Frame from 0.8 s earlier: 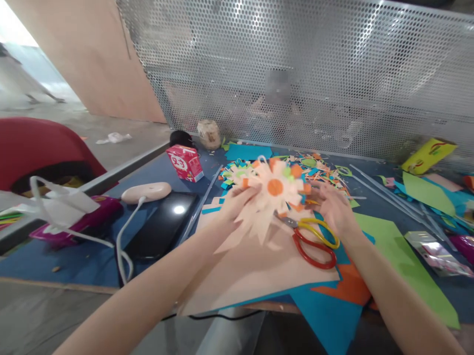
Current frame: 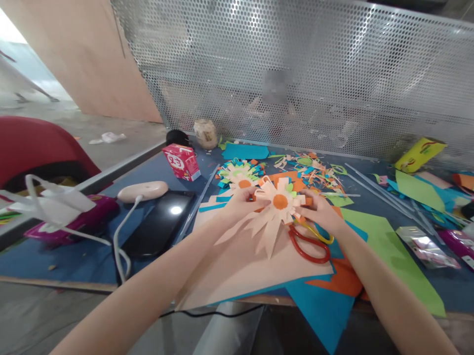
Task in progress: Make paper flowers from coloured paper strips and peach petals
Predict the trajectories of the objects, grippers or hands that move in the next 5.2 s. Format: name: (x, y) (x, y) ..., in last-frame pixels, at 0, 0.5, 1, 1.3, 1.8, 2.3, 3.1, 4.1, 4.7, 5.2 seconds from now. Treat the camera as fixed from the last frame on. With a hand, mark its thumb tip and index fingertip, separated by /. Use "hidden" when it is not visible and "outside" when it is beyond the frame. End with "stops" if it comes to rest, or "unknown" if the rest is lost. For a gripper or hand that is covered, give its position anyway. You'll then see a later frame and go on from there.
peach paper flower with orange centre and ribbon tails: (280, 201) (283, 207) (284, 211) (285, 214) (287, 216) (283, 222) (284, 225) (280, 234) stops
yellow hot glue gun: hidden hidden hidden hidden hidden (298, 193) (298, 193) (298, 193) (307, 197) (310, 187)
blue paper strip: hidden hidden hidden hidden (249, 210) (250, 211) (252, 208) (242, 216) (242, 204) (240, 205)
left hand: (273, 206)/(268, 199) (275, 214)/(272, 205) (276, 218)/(273, 205) (277, 221)/(275, 206) (249, 216)/(253, 207) (246, 217)/(256, 208) (243, 211)/(254, 203) (248, 212)/(249, 196) (243, 212)/(246, 197) (243, 194)/(251, 183)
right hand: (292, 209)/(295, 195) (299, 200)/(301, 188) (295, 205)/(294, 191) (295, 202)/(294, 196) (295, 202)/(293, 198) (292, 207)/(289, 202) (293, 210)/(291, 201) (288, 220)/(280, 210) (311, 202)/(321, 204) (316, 201)/(318, 196)

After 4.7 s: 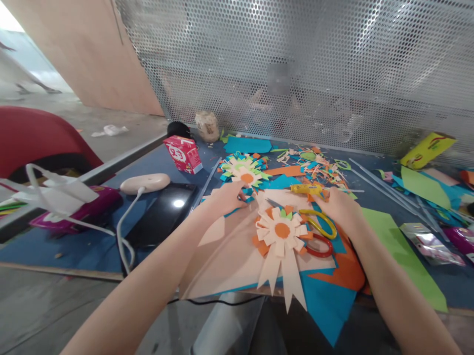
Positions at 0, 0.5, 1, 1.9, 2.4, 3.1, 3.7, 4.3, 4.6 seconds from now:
yellow hot glue gun: (311, 191) (314, 181) (318, 173) (305, 180) (305, 179) (305, 179) (311, 179) (302, 185) (302, 185)
blue paper strip: (244, 197) (242, 199) (255, 194) (260, 201) (261, 200) (259, 197) (258, 196) (255, 194) (262, 185)
left hand: (245, 205)/(249, 191) (246, 188)/(254, 177) (256, 188)/(258, 187) (265, 192)/(265, 190) (264, 192)/(265, 189) (264, 189)/(263, 188) (264, 187)/(263, 184) (260, 185)/(262, 186) (256, 184)/(263, 183)
right hand: (314, 197)/(323, 199) (319, 196)/(321, 191) (311, 184)/(320, 187) (303, 198)/(312, 189) (305, 197)/(312, 187) (304, 197)/(310, 190) (314, 186)/(317, 196) (300, 198)/(302, 198) (290, 210)/(291, 210)

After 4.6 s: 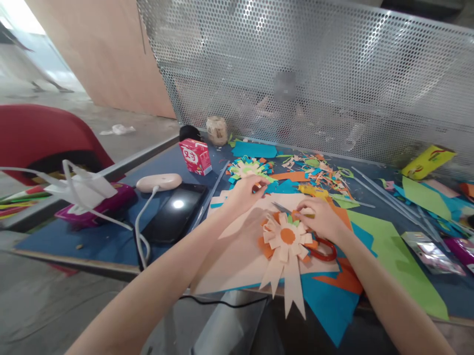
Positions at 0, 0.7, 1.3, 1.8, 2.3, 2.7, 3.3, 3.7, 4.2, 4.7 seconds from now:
peach paper flower with orange centre and ribbon tails: (287, 237) (293, 216) (301, 212) (300, 209) (300, 211) (301, 208) (304, 209) (309, 214) (307, 211) (304, 211)
blue paper strip: (270, 188) (255, 184) (255, 179) (261, 179) (265, 177) (266, 183) (269, 185) (274, 204) (274, 193) (275, 185)
left hand: (265, 187)/(270, 186) (262, 187)/(263, 182) (266, 183)/(262, 174) (272, 183)/(268, 182) (277, 181)/(272, 179) (280, 186)/(276, 188) (281, 191)/(274, 188) (282, 209)/(287, 206) (283, 201)/(281, 203) (287, 192)/(272, 192)
right hand: (295, 214)/(297, 214) (299, 211)/(306, 195) (308, 205)/(314, 188) (310, 202)/(319, 191) (312, 207)/(320, 199) (312, 201)/(319, 193) (316, 205)/(327, 199) (325, 214)/(334, 212) (321, 210)/(331, 205) (314, 205)/(323, 197)

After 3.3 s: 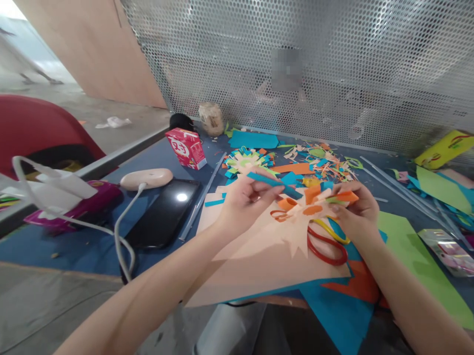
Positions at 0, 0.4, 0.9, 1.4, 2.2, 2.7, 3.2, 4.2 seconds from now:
peach paper flower with orange centre and ribbon tails: (313, 209) (319, 218) (317, 213) (312, 212) (310, 204) (315, 204) (317, 209) (318, 216)
blue paper strip: (270, 182) (276, 208) (277, 192) (277, 182) (273, 172) (269, 184) (271, 208) (273, 272)
left hand: (285, 189)/(276, 185) (286, 214)/(294, 211) (287, 202)/(285, 204) (292, 191)/(273, 190) (292, 198)/(287, 191) (290, 210)/(289, 191) (295, 216)/(301, 208) (290, 228)/(299, 235)
right hand: (327, 205)/(339, 197) (339, 218)/(351, 214) (333, 211)/(346, 205) (324, 204)/(335, 195) (321, 196)/(331, 186) (330, 203)/(344, 200) (336, 212)/(347, 212) (347, 224)/(350, 234)

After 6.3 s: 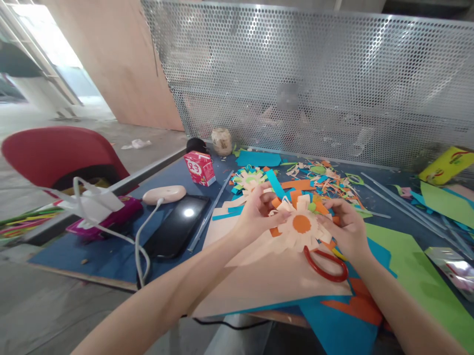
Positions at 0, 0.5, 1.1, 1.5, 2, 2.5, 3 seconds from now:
peach paper flower with orange centre and ribbon tails: (301, 224) (300, 222) (311, 209) (308, 215) (313, 218) (300, 231) (294, 238)
blue paper strip: (276, 184) (272, 185) (284, 186) (287, 184) (286, 184) (266, 207) (264, 219)
left hand: (292, 215)/(275, 188) (291, 213)/(275, 190) (271, 193)/(263, 174) (271, 193)/(268, 181) (272, 193)/(268, 184) (265, 189)/(263, 179) (237, 163)/(233, 156)
right hand: (314, 218)/(323, 211) (314, 216)/(321, 208) (326, 203)/(332, 200) (323, 206)/(329, 200) (329, 209)/(337, 202) (308, 218)/(311, 211) (305, 224)/(302, 216)

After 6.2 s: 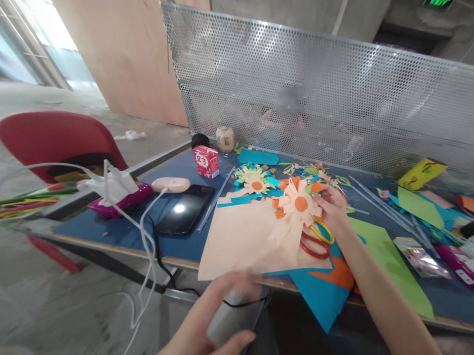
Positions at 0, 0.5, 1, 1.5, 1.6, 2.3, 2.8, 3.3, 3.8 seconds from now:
peach paper flower with orange centre and ribbon tails: (301, 204) (313, 202) (309, 198) (306, 195) (308, 193) (266, 169) (270, 173) (274, 178) (274, 178)
yellow hot glue gun: hidden hidden hidden hidden hidden (314, 199) (322, 191) (316, 191) (310, 193)
blue paper strip: (273, 181) (296, 166) (302, 240) (303, 233) (307, 232) (277, 194) (280, 200) (282, 208) (281, 207)
left hand: (263, 313)/(259, 258) (308, 198)/(302, 185) (301, 213)/(306, 209) (278, 224)/(271, 218) (278, 198)/(278, 214) (265, 176)/(263, 171) (270, 180)/(267, 177) (275, 185)/(272, 185) (273, 185)/(271, 184)
right hand: (311, 195)/(315, 188) (327, 197)/(333, 188) (314, 206)/(314, 201) (319, 205)/(315, 203) (321, 205)/(317, 203) (316, 201)/(320, 197) (319, 203)/(323, 204) (308, 202)/(324, 198) (307, 206)/(318, 196)

